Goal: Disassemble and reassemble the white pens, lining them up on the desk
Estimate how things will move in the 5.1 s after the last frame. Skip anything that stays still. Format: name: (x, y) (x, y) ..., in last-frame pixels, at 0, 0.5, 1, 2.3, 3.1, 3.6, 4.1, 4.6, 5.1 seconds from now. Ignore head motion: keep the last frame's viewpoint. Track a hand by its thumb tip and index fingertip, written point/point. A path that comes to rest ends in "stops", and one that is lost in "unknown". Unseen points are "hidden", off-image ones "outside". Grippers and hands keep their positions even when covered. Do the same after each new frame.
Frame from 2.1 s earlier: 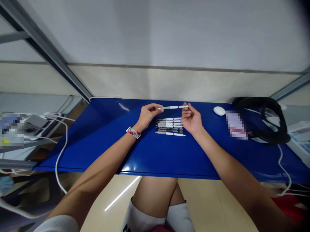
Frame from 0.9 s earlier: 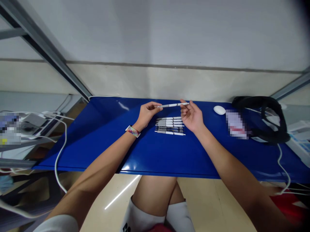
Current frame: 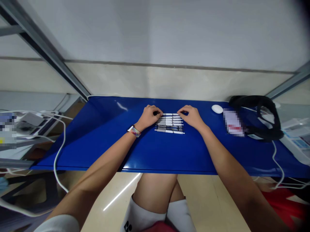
white pen with grey grip: (170, 132) (170, 132) (170, 132) (170, 132) (168, 134) (169, 139) (172, 105) (170, 108) (169, 108)
left hand: (161, 114)/(163, 116) (162, 112)/(164, 113) (161, 107)/(164, 109) (159, 111)/(163, 113) (155, 109)/(158, 110) (154, 106)/(157, 109) (166, 105)/(166, 106) (162, 107)/(162, 109) (161, 107)/(161, 107)
right hand: (179, 112)/(177, 115) (178, 112)/(176, 111) (178, 112)/(175, 108) (176, 116)/(172, 113) (172, 135)/(170, 136) (174, 139)/(172, 139) (177, 106)/(177, 104) (179, 108)/(178, 107) (178, 108)/(178, 107)

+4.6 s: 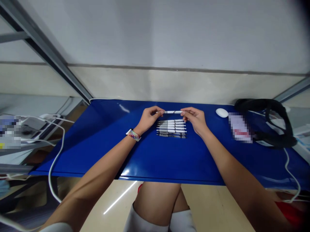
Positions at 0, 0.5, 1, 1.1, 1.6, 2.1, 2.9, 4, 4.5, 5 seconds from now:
white pen with grey grip: (172, 112) (171, 111) (170, 111) (171, 111) (173, 109) (174, 108) (176, 107) (176, 107) (176, 108) (172, 112)
left hand: (164, 111)/(164, 113) (163, 111)/(163, 111) (162, 109)/(162, 112) (163, 111)/(161, 111) (159, 108)/(159, 108) (158, 106)/(157, 110) (157, 106)/(157, 109) (157, 108)/(157, 108) (158, 108)/(158, 108) (161, 108)/(160, 118)
right hand: (182, 112)/(181, 110) (181, 112)/(181, 110) (182, 111)/(181, 109) (182, 111)/(181, 109) (187, 109)/(185, 107) (188, 108)/(187, 107) (192, 107)/(191, 106) (193, 107)/(192, 106) (192, 107)/(191, 107) (183, 111)/(182, 109)

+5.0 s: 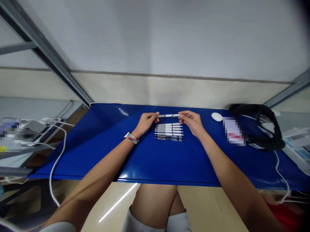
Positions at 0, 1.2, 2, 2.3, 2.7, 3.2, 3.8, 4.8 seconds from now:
left hand: (159, 113)/(158, 122) (161, 115)/(162, 111) (162, 116)/(160, 112) stops
right hand: (180, 116)/(179, 114) (179, 116)/(179, 114) (184, 113)/(179, 112) (183, 114)/(179, 111) (185, 112)/(181, 111) (185, 112)/(183, 110) (186, 110)/(183, 111) (187, 113)/(185, 110)

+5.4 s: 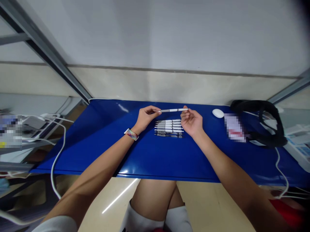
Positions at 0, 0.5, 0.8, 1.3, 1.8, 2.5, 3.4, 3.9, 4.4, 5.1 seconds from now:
white pen with grey grip: (172, 110) (172, 111) (173, 111) (173, 110) (172, 110) (172, 109) (169, 119) stops
left hand: (162, 113)/(160, 111) (162, 113)/(160, 111) (162, 113)/(160, 111) (161, 113)/(159, 111) (161, 112)/(159, 111) (160, 112)/(158, 111) (159, 119)/(161, 120) (160, 117)/(162, 117) (163, 114)/(166, 116) (162, 115)/(166, 118)
right hand: (187, 110)/(186, 106) (187, 109)/(185, 106) (188, 109)/(186, 106) (187, 108)/(186, 107) (186, 109)/(186, 107) (186, 106)/(182, 106) (179, 117)/(176, 118) (175, 118)/(173, 113) (170, 120)/(169, 115) (170, 120)/(168, 117)

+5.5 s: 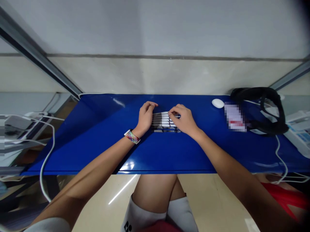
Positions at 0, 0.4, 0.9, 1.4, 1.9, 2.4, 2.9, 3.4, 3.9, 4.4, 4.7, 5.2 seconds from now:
dark translucent pen: (166, 131) (166, 131) (164, 131) (164, 134) (162, 136) (166, 111) (165, 107) stops
left hand: (153, 105)/(157, 107) (149, 103)/(153, 105) (149, 103)/(153, 105) (150, 103)/(154, 106) (150, 103)/(154, 105) (154, 100)/(160, 106) (161, 108)/(161, 106) (159, 106)/(159, 103) stops
right hand: (170, 114)/(169, 117) (167, 130)/(167, 131) (167, 133)/(166, 135) (168, 137)/(169, 134) (167, 136)/(169, 136) (171, 111)/(171, 112) (177, 103)/(175, 105) (176, 105)/(175, 103) (176, 104)/(176, 103) (174, 106)/(175, 104) stops

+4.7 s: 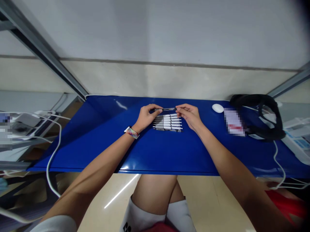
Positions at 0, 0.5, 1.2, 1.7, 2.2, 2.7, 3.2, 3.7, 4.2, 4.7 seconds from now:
dark translucent pen: (166, 110) (166, 110) (166, 108) (167, 109) (167, 108) (167, 109) (167, 108) (167, 107) (167, 104) (170, 103)
left hand: (162, 110)/(163, 110) (162, 109)/(162, 111) (161, 109)/(162, 106) (162, 109)/(161, 112) (161, 109)/(162, 107) (162, 110)/(162, 112) (161, 107)/(161, 109) (160, 106)/(160, 108) (156, 105)/(156, 103) (155, 105)/(155, 103)
right hand: (176, 109)/(177, 108) (176, 110)/(176, 108) (176, 109)/(176, 107) (177, 109)/(177, 107) (177, 108)/(177, 106) (178, 108)/(178, 106) (178, 107)/(179, 106) (179, 107)/(179, 105) (182, 106)/(181, 104) (184, 104)/(184, 102)

